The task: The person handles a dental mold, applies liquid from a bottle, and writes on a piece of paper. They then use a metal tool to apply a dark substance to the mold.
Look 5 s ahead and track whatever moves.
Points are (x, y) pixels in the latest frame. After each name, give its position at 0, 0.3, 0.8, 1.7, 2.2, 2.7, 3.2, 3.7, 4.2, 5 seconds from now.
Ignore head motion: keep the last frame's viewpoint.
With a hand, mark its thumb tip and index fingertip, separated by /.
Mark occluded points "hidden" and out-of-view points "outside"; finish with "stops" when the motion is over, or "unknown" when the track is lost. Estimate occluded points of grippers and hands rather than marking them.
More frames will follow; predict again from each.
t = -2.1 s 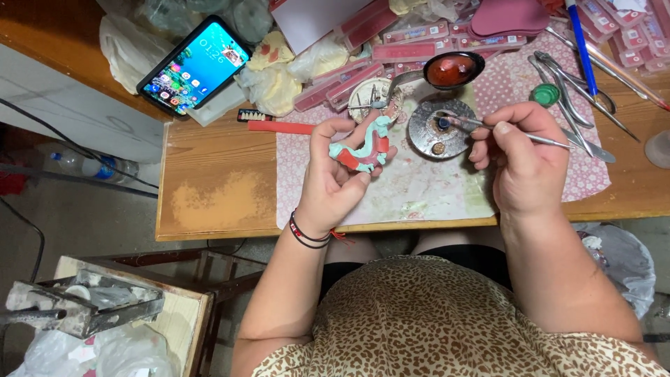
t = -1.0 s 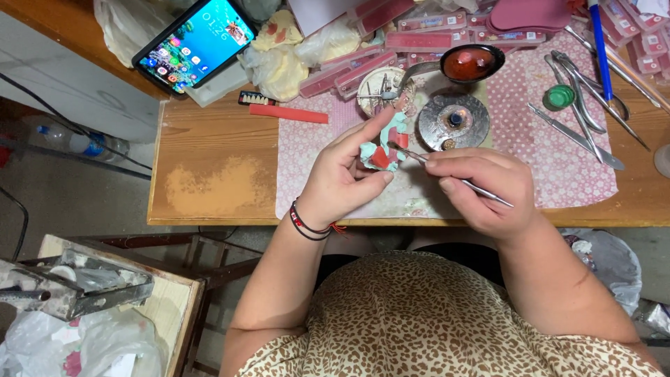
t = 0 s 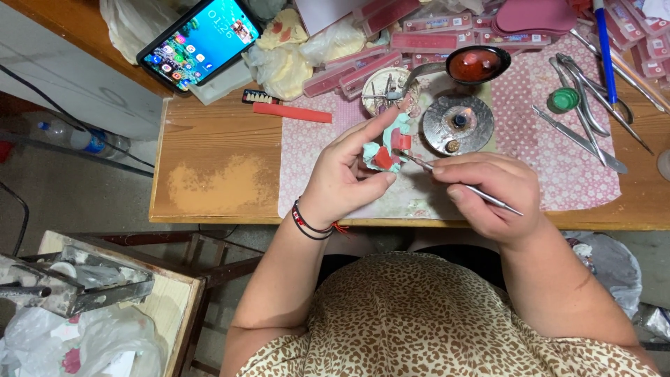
metal wax spatula: (461, 182) (459, 182) (531, 132) (528, 132) (532, 132) (534, 134) (533, 134) (532, 136) (533, 135) (491, 176)
left hand: (390, 174)/(390, 112) (392, 176)/(392, 114) (402, 183)/(391, 120) (389, 158)/(367, 114) (382, 158)/(365, 109) (383, 162)/(372, 105) (381, 161)/(371, 106) (383, 162)/(374, 107) (382, 164)/(373, 106) (388, 161)/(382, 114)
right hand: (450, 185)/(439, 174) (446, 181)/(436, 170) (526, 124)/(513, 123) (529, 124)/(516, 121) (532, 126)/(521, 122) (533, 128)/(523, 124) (531, 129)/(523, 124) (532, 127)/(523, 124) (532, 128)/(524, 124) (484, 175)/(465, 165)

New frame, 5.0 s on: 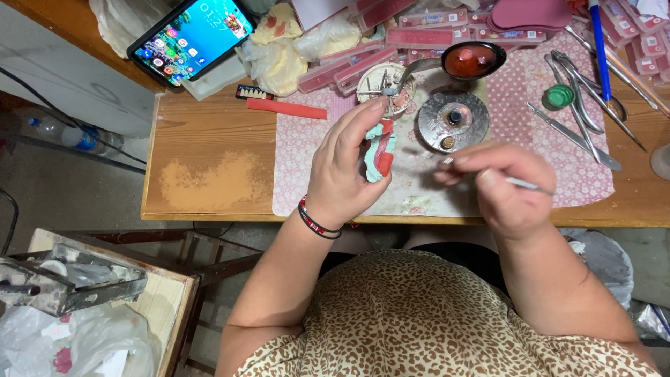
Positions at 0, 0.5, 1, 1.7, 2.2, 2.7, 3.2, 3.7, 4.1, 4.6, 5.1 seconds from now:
metal wax spatula: (487, 174) (449, 186) (449, 184) (450, 187) (452, 181) (453, 188) (450, 185) (490, 142) (547, 97) (462, 157) (454, 165)
left hand: (383, 159)/(378, 110) (386, 162)/(380, 107) (386, 160)/(382, 111) (387, 161)/(381, 111) (386, 158)/(383, 113) (387, 159)/(383, 113) (387, 157)/(383, 113) (386, 156)/(381, 118) (382, 153)/(375, 118) (381, 150)/(377, 122) (385, 155)/(381, 124)
right hand: (479, 173)/(460, 163) (444, 194)/(425, 183) (442, 191)/(424, 182) (445, 191)/(427, 183) (447, 186)/(430, 178) (444, 190)/(426, 182) (444, 188)/(427, 179) (491, 140)/(479, 133) (547, 82)/(530, 81) (477, 152)/(461, 148) (455, 170)/(442, 161)

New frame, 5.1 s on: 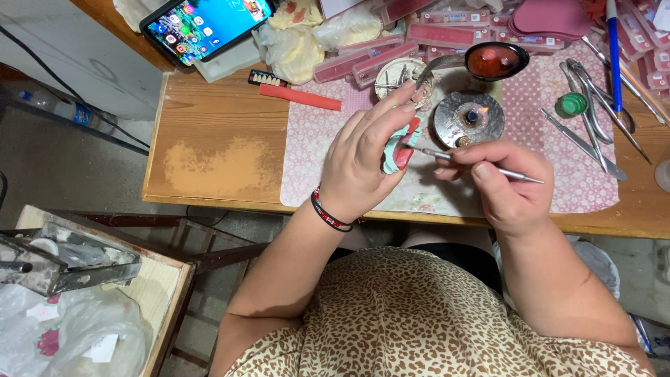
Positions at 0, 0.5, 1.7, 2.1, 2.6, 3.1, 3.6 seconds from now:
metal wax spatula: (473, 163) (472, 172) (471, 174) (477, 166) (469, 173) (470, 182) (463, 178)
left hand: (403, 149)/(408, 115) (392, 154)/(408, 114) (386, 159)/(411, 110) (388, 156)/(411, 110) (392, 152)/(404, 108) stops
right hand: (475, 168)/(460, 159) (475, 176)/(459, 165) (473, 177)/(455, 170) (476, 166)/(458, 161) (475, 183)/(457, 173) (478, 187)/(460, 175) (469, 184)/(452, 171)

